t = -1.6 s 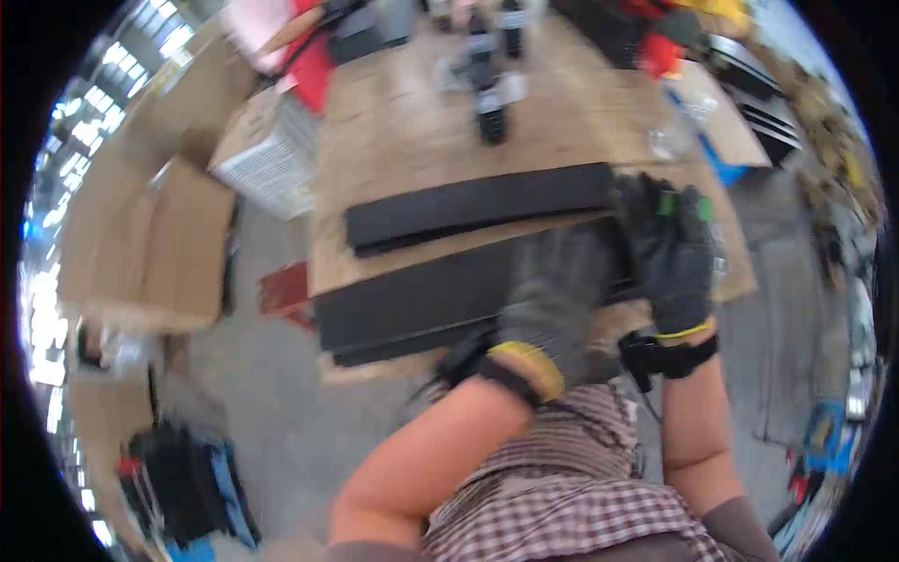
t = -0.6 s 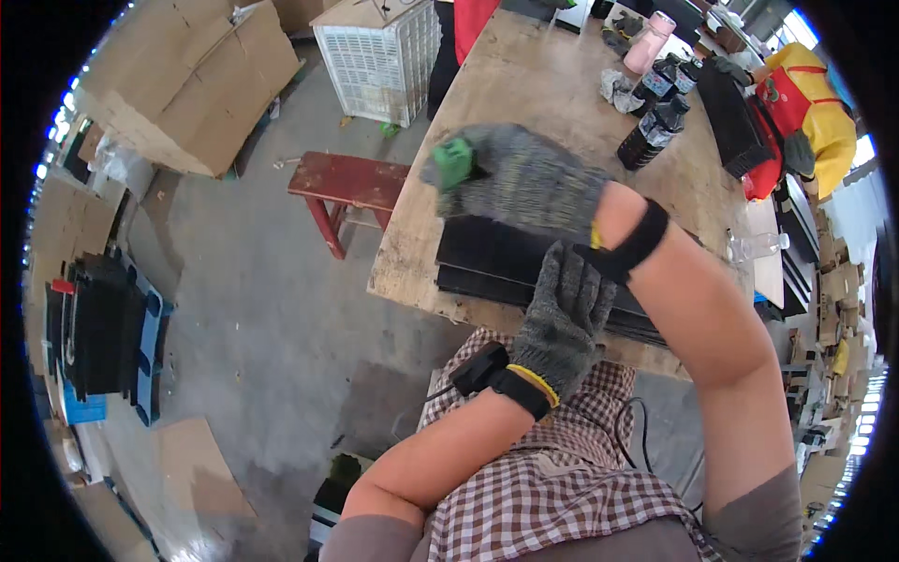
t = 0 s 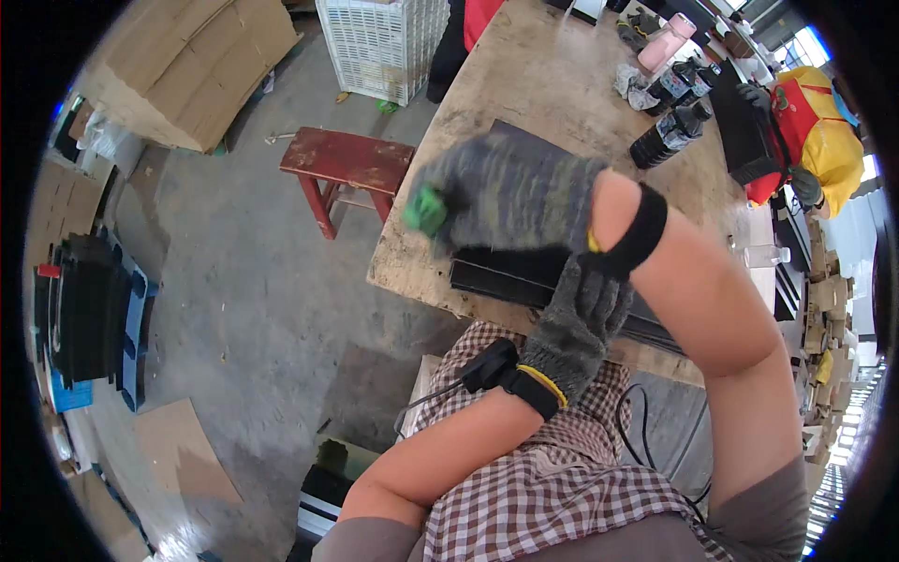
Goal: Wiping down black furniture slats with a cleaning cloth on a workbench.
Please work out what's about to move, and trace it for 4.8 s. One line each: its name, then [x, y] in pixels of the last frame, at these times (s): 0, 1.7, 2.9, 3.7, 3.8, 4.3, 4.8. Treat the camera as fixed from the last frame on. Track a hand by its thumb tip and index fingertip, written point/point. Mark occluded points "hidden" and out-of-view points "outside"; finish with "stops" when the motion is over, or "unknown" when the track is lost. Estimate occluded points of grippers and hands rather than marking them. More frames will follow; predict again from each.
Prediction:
green-handled scraper knife: [426, 212] [690, 233] [751, 321] [709, 375] [708, 374] [705, 379] [718, 367]
left hand: [568, 289]/[586, 257] [582, 324]/[610, 275] [575, 310]/[601, 263] [562, 306]/[595, 261] [559, 306]/[592, 261] [559, 317]/[589, 259] [418, 192]/[396, 146]
right hand: [444, 224]/[432, 208] [679, 263]/[685, 250] [741, 317]/[731, 321] [712, 350]/[716, 341] [710, 351]/[715, 342] [692, 345]/[709, 342] [705, 342]/[714, 336]

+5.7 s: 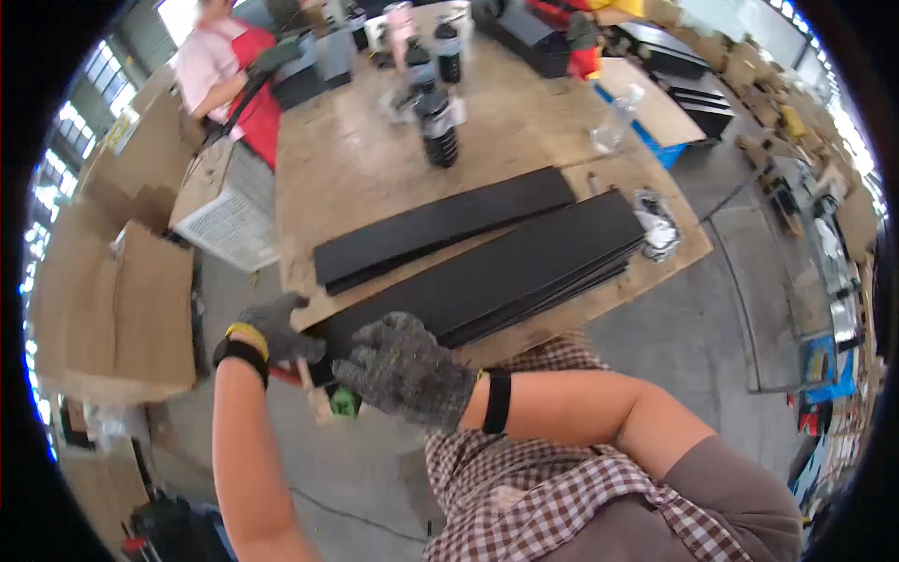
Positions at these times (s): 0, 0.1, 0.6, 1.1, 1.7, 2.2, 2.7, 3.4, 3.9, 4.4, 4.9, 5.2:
green-handled scraper knife: [346, 400] [342, 401] [346, 413] [331, 424] [330, 421] [534, 328] [700, 248] [730, 255] [746, 260] [716, 222] [618, 214] [604, 159]
long black furniture slat: [485, 278] [485, 278] [485, 278] [485, 278] [485, 278] [485, 278] [485, 278] [477, 220] [486, 223] [455, 215] stops
left hand: [313, 354]/[298, 300] [315, 352]/[303, 304] [325, 315]/[321, 291] [341, 326]/[324, 284] [325, 348]/[300, 299] [322, 348]/[305, 297] [314, 358]/[291, 294] [434, 286]/[418, 211] [438, 255]/[422, 200] [550, 358]/[524, 274] [521, 348]/[467, 282] [380, 397]/[312, 348]
right hand: [371, 379]/[347, 361] [359, 381]/[337, 364] [347, 397]/[325, 387] [337, 396]/[323, 389] [343, 391]/[326, 385] [499, 328]/[490, 307] [683, 243]/[684, 243] [722, 247]/[713, 235] [735, 250]/[719, 239] [687, 218]/[679, 200] [613, 206]/[602, 206] [595, 176]/[591, 188]

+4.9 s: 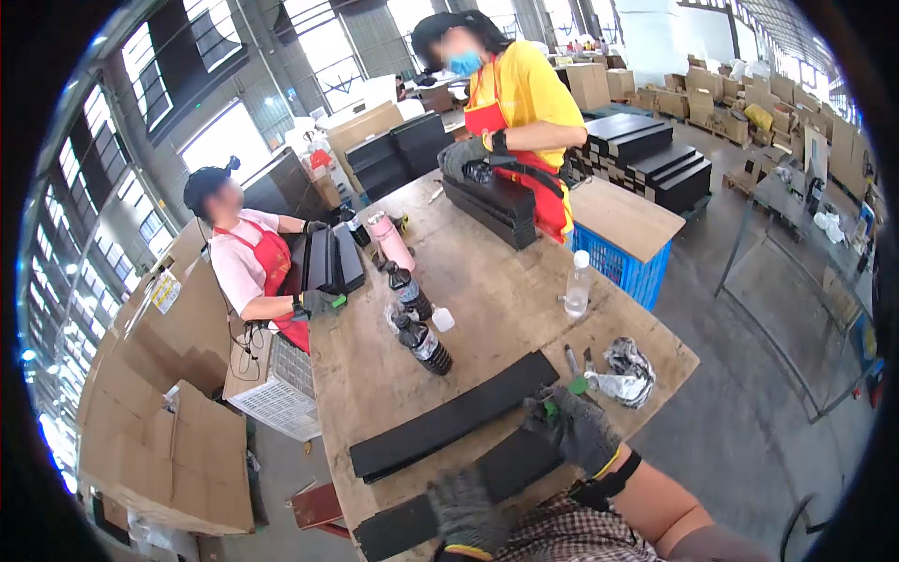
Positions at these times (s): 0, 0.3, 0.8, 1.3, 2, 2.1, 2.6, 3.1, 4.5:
green-handled scraper knife: [565, 396] [545, 353] [554, 329] [568, 348] [487, 419] [434, 452] [360, 545] [342, 493] [353, 484]
long black furniture slat: [485, 478] [494, 471] [499, 474] [494, 472] [470, 489] [486, 469] [496, 468] stops
left hand: [515, 507]/[462, 468] [414, 550]/[356, 519] outside/[349, 538] [505, 533]/[462, 490] [498, 530]/[445, 486] [496, 514]/[445, 472] [478, 496]/[455, 472] [475, 488]/[458, 468] [487, 503]/[456, 481]
right hand: [559, 391]/[549, 395] [537, 374]/[541, 379] [543, 340]/[547, 348] [552, 355]/[547, 355] [477, 442]/[469, 420] [426, 475]/[408, 445] [366, 548]/[362, 540] [352, 511]/[353, 494] [369, 500]/[373, 486]

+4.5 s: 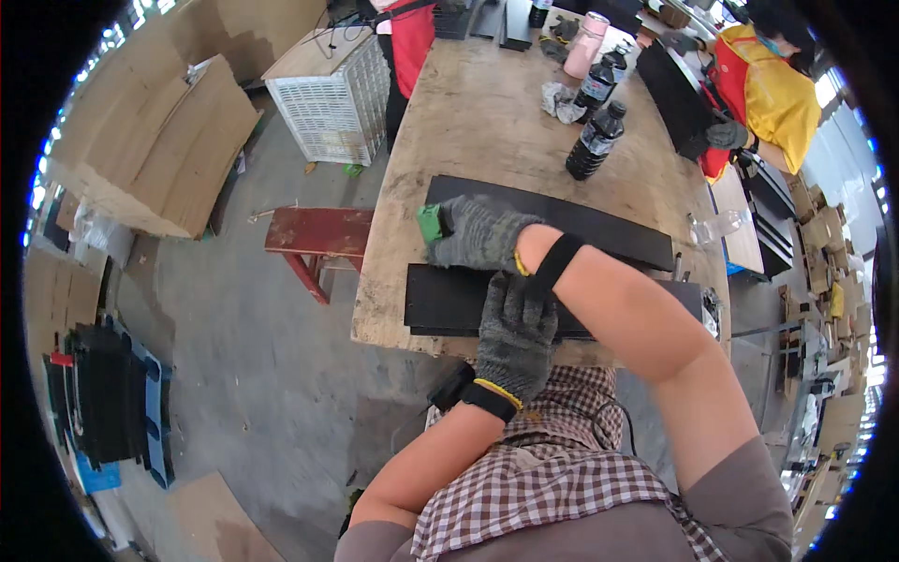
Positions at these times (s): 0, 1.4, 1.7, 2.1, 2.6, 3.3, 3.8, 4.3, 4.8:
green-handled scraper knife: [431, 222] [713, 268] [719, 314] [707, 340] [663, 365] [545, 360] [411, 347] [468, 347] [675, 361]
left hand: [557, 336]/[550, 292] [526, 334]/[528, 304] [520, 333]/[523, 304] [517, 333]/[522, 303] [521, 330]/[528, 301] [403, 285]/[372, 236] [419, 285]/[393, 227] [422, 285]/[413, 227] [396, 288]/[383, 222]
right hand: [441, 253]/[451, 239] [698, 275]/[698, 277] [704, 313]/[702, 311] [685, 330]/[691, 325] [638, 345]/[654, 331] [532, 354]/[532, 326] [422, 333]/[409, 315] [478, 339]/[467, 311] [665, 341]/[671, 329]

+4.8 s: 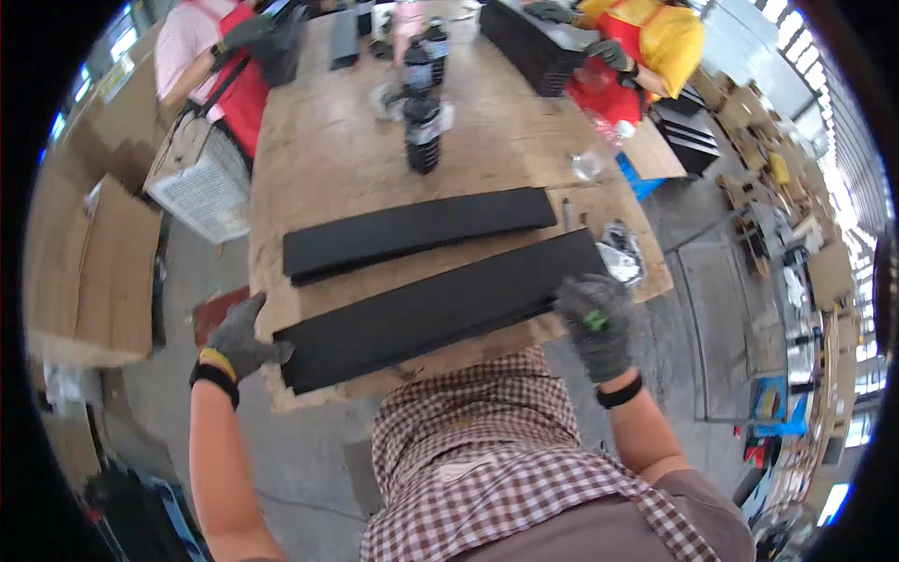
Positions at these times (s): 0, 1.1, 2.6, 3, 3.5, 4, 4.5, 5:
green-handled scraper knife: [594, 320] [628, 298] [649, 288] [637, 252] [609, 239] [615, 236] [601, 234] [649, 227]
left hand: [288, 351]/[261, 293] [322, 392]/[278, 373] [466, 352]/[434, 268] [472, 340]/[440, 272] [524, 347]/[502, 276] [350, 440]/[318, 422] [441, 520]/[421, 491] [459, 512]/[447, 473]
right hand: [576, 303]/[576, 289] [611, 295]/[607, 282] [647, 276]/[625, 265] [630, 243]/[616, 230] [579, 231]/[558, 224] [588, 228]/[568, 225] [596, 223]/[578, 221] [657, 227]/[640, 220]

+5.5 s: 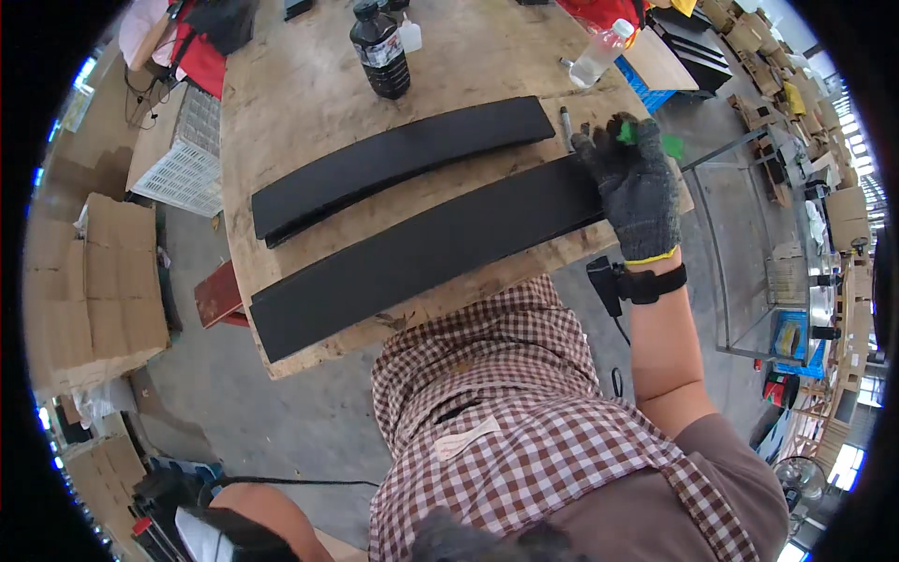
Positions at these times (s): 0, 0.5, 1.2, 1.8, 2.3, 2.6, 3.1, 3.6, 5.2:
green-handled scraper knife: [652, 139] [629, 142] [599, 120] [648, 194] [588, 262] [549, 271] [504, 297] [287, 387] [242, 257]
left hand: [458, 465]/[446, 412] [490, 263]/[449, 199] [475, 269]/[438, 210] [468, 272]/[444, 208] [468, 269]/[443, 206] [474, 265]/[449, 202] [274, 312]/[242, 294] [283, 300]/[251, 272] [420, 295]/[382, 251]
right hand: [642, 130]/[625, 121] [602, 144]/[604, 132] [590, 138]/[595, 131] [620, 198]/[625, 187] [561, 251]/[565, 229] [530, 273]/[524, 251] [477, 286]/[467, 263] [297, 368]/[272, 361] [255, 286]/[260, 259]

